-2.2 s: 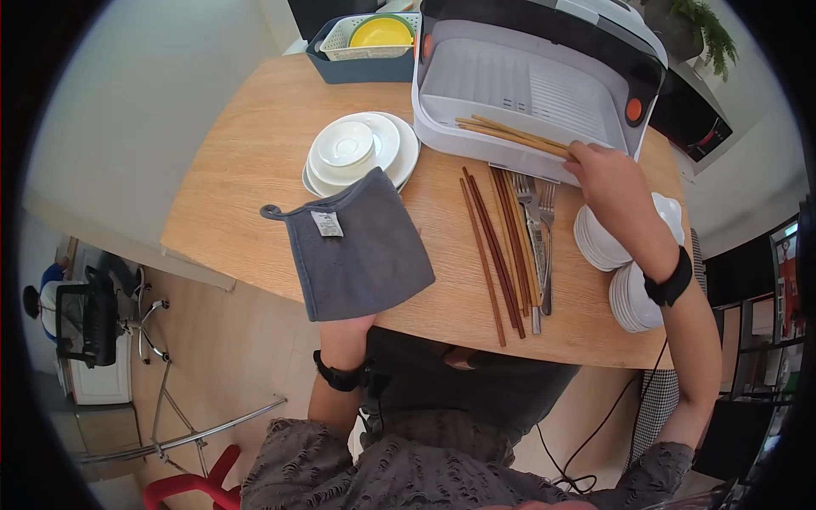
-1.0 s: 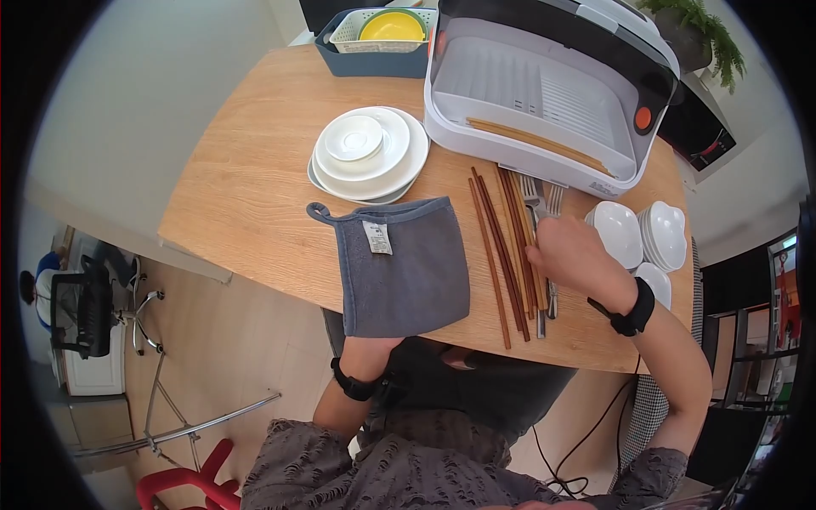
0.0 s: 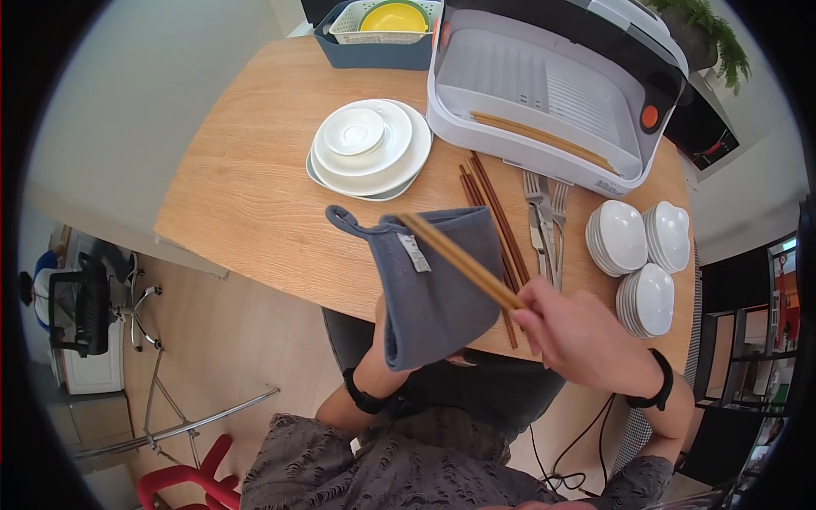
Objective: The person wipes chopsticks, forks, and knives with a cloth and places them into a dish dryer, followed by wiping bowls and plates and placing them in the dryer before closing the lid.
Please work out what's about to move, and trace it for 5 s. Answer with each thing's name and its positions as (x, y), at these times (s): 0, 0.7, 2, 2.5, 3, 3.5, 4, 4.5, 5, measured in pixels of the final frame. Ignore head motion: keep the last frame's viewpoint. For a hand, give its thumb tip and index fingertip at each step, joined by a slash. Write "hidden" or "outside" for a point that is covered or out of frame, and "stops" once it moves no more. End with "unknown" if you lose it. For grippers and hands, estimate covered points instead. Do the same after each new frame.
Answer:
gray cloth: (437, 287) (465, 298) (508, 409) (512, 401) (503, 385) (479, 383) (469, 354) (429, 300) (425, 298)
light bamboo chopsticks: (482, 277) (448, 283) (579, 364) (599, 335) (720, 227) (611, 98) (544, 135) stops
left hand: (392, 275)/(431, 257) (426, 290)/(450, 262) (532, 400)/(532, 390) (536, 385)/(543, 362) (520, 365)/(531, 362) (495, 364)/(511, 356) (464, 304)/(496, 315) (383, 280)/(437, 264) (387, 280)/(442, 266)
right hand: (523, 316)/(535, 308) (517, 331)/(517, 317) (668, 304)/(640, 311) (572, 344)/(555, 337) (693, 228)/(680, 226) (586, 132)/(589, 131) (599, 150)/(606, 143) (520, 258)/(536, 249) (522, 257)/(539, 262)

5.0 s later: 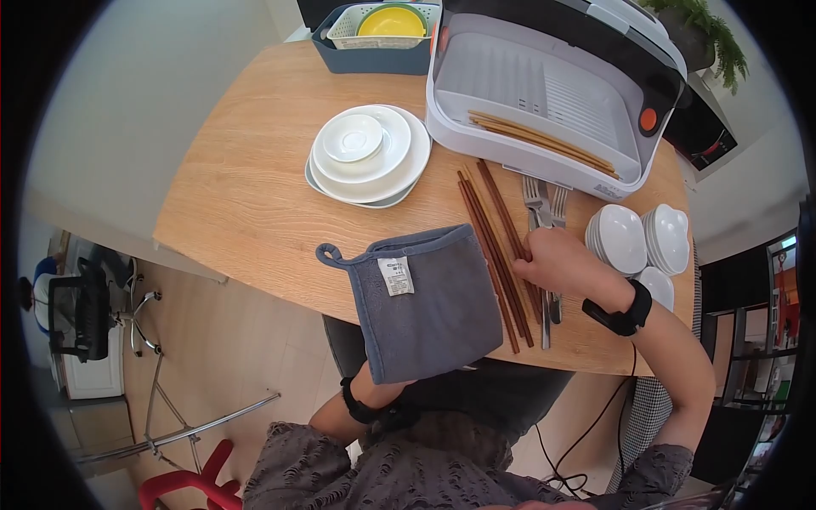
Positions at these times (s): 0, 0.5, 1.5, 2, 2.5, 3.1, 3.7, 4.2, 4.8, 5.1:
gray cloth: (425, 303) (428, 294) (411, 269) (478, 318) (506, 405) (508, 401) (513, 392) (417, 305) (397, 284) (397, 284)
dark brown chopsticks: (513, 238) (510, 237) (451, 301) (455, 269) (572, 337) (576, 330) (623, 298) (578, 143) (540, 142) (544, 149)
left hand: (387, 286)/(442, 272) (381, 289)/(435, 271) (362, 264)/(395, 246) (464, 307)/(497, 299) (522, 394)/(528, 385) (525, 381)/(535, 371) (525, 374)/(537, 361) (403, 294)/(453, 267) (375, 260)/(419, 236) (370, 260)/(423, 235)
right hand: (522, 261)/(539, 266) (535, 287)/(541, 285) (522, 328)/(510, 345) (539, 332)/(525, 336) (604, 281)/(587, 316) (595, 298)/(573, 324) (583, 323)/(567, 336) (620, 184)/(625, 180) (575, 186)/(586, 181) (518, 273)/(533, 259)

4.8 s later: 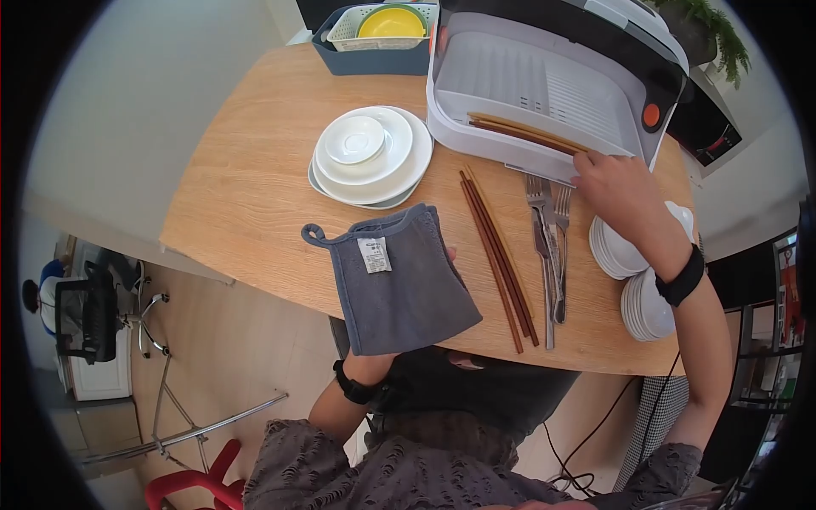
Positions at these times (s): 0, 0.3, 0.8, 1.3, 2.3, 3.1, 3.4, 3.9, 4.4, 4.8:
gray cloth: (399, 283) (399, 283) (401, 284) (400, 285) (389, 278) (485, 318) (511, 390) (505, 409) (508, 403) (502, 400)
dark brown chopsticks: (501, 258) (501, 258) (503, 261) (513, 258) (458, 306) (464, 285) (538, 333) (573, 343) (605, 322) (653, 317)
left hand: (377, 259)/(421, 235) (372, 259)/(425, 234) (371, 265)/(421, 238) (368, 263)/(420, 237) (352, 256)/(375, 246) (454, 307)/(481, 291) (515, 364)/(529, 362) (519, 389)/(531, 386) (527, 391)/(533, 378) (515, 383)/(525, 373)
right hand: (577, 182)/(589, 177) (521, 270)/(536, 257) (516, 282)/(524, 275) (527, 279)/(532, 269) (524, 355)/(530, 344) (514, 346)/(521, 335) (561, 320)/(549, 328) (618, 287)/(595, 299) (594, 324)/(578, 333) (646, 313)/(628, 319)

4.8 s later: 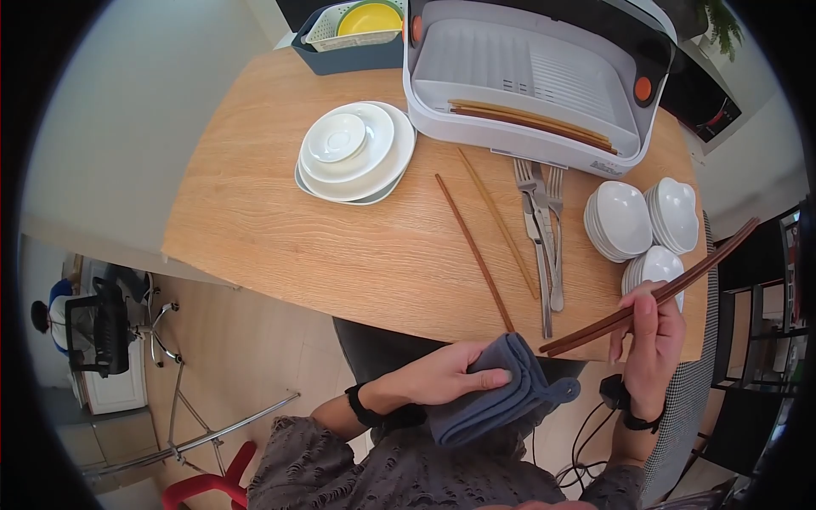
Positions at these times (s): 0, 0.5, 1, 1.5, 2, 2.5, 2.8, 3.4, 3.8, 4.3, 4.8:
gray cloth: (495, 393) (410, 284) (402, 274) (388, 269) (389, 270) (389, 271) (389, 272) (376, 264) (390, 265) (485, 298) (506, 368)
dark brown chopsticks: (650, 301) (563, 102) (524, 118) (533, 125) stops
mixed light and dark chopstick pair: (490, 238) (490, 238) (490, 238) (490, 238) (484, 249) (501, 178) (506, 168) (427, 294) (443, 298) (442, 264) (551, 308)
left hand: (506, 375)/(519, 364) (388, 258)/(438, 247) (373, 242)/(430, 226) (365, 251)/(415, 223) unknown
right hand: (643, 297)/(624, 304) (602, 140)/(608, 136) (564, 151)/(566, 144) (486, 257)/(520, 230) (487, 258)/(507, 256) (497, 228)/(502, 217) (500, 225)/(500, 214) (480, 326)/(485, 332) (521, 319)/(504, 325) (508, 326)/(507, 314) (577, 313)/(550, 307)

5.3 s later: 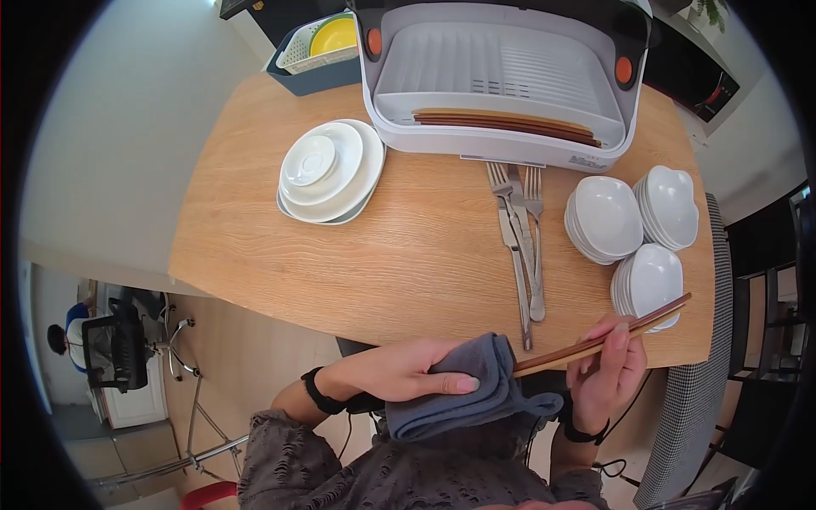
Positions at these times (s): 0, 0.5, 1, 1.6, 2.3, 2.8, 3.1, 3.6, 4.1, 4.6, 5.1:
gray cloth: (465, 389) (469, 368) (442, 310) (433, 304) (377, 270) (373, 270) (371, 271) (354, 281) (362, 277) (395, 305) (427, 323)
mixed light and dark chopstick pair: (567, 356) (619, 339) (506, 340) (456, 327) (489, 117) (495, 118) (502, 118) stops
metal fork: (513, 223) (513, 223) (513, 223) (513, 223) (513, 223) (513, 223) (513, 223) (509, 221) (481, 227) (410, 326) (431, 288)
left hand: (476, 388)/(491, 367) (470, 348)/(488, 337) (397, 287)/(452, 286) (409, 289)/(428, 278) (341, 248)/(379, 239) (337, 247)/(375, 237) (332, 246)/(373, 234) (323, 255)/(369, 234) (317, 258)/(366, 237) (362, 279)/(398, 274) (404, 308)/(430, 294)
right hand: (627, 328)/(593, 333) (639, 335)/(613, 329) (489, 374)/(499, 377) (484, 382)/(491, 379) (543, 133)/(537, 120) (541, 131)/(536, 118) (520, 173)/(522, 164) (524, 254)/(538, 246) (511, 269)/(527, 264) (441, 377)/(453, 375) (455, 367)/(460, 360)

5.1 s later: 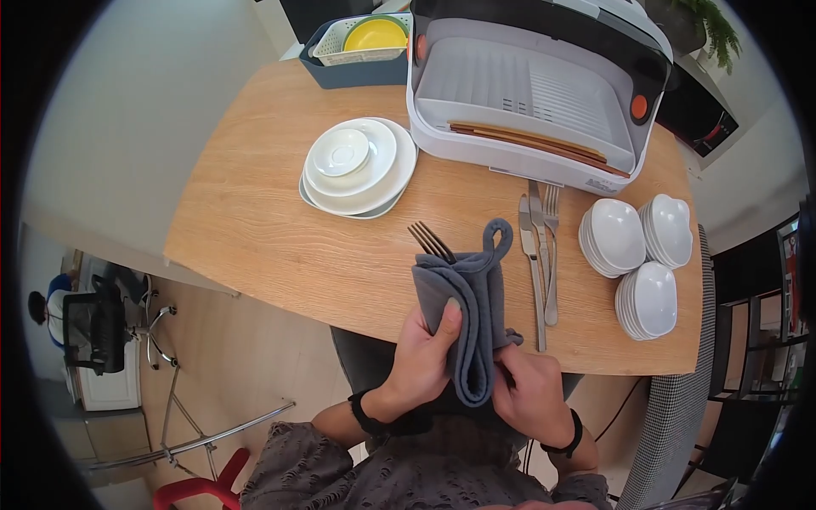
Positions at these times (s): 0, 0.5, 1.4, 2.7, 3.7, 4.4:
gray cloth: (465, 319) (502, 396) (496, 402) (410, 302) (374, 284) (387, 276)
metal fork: (464, 287) (527, 370) (580, 348) (520, 138) stops
left hand: (447, 303)/(467, 292) (517, 395)/(526, 365) (507, 402)/(515, 369) (402, 288)/(420, 282) (345, 254)/(402, 246) (350, 262)/(392, 252)
right hand: (487, 362)/(493, 355) (549, 343)/(546, 342) (574, 340)/(564, 346) (575, 136)/(582, 133) (544, 286)/(551, 283) (521, 306)/(538, 295)

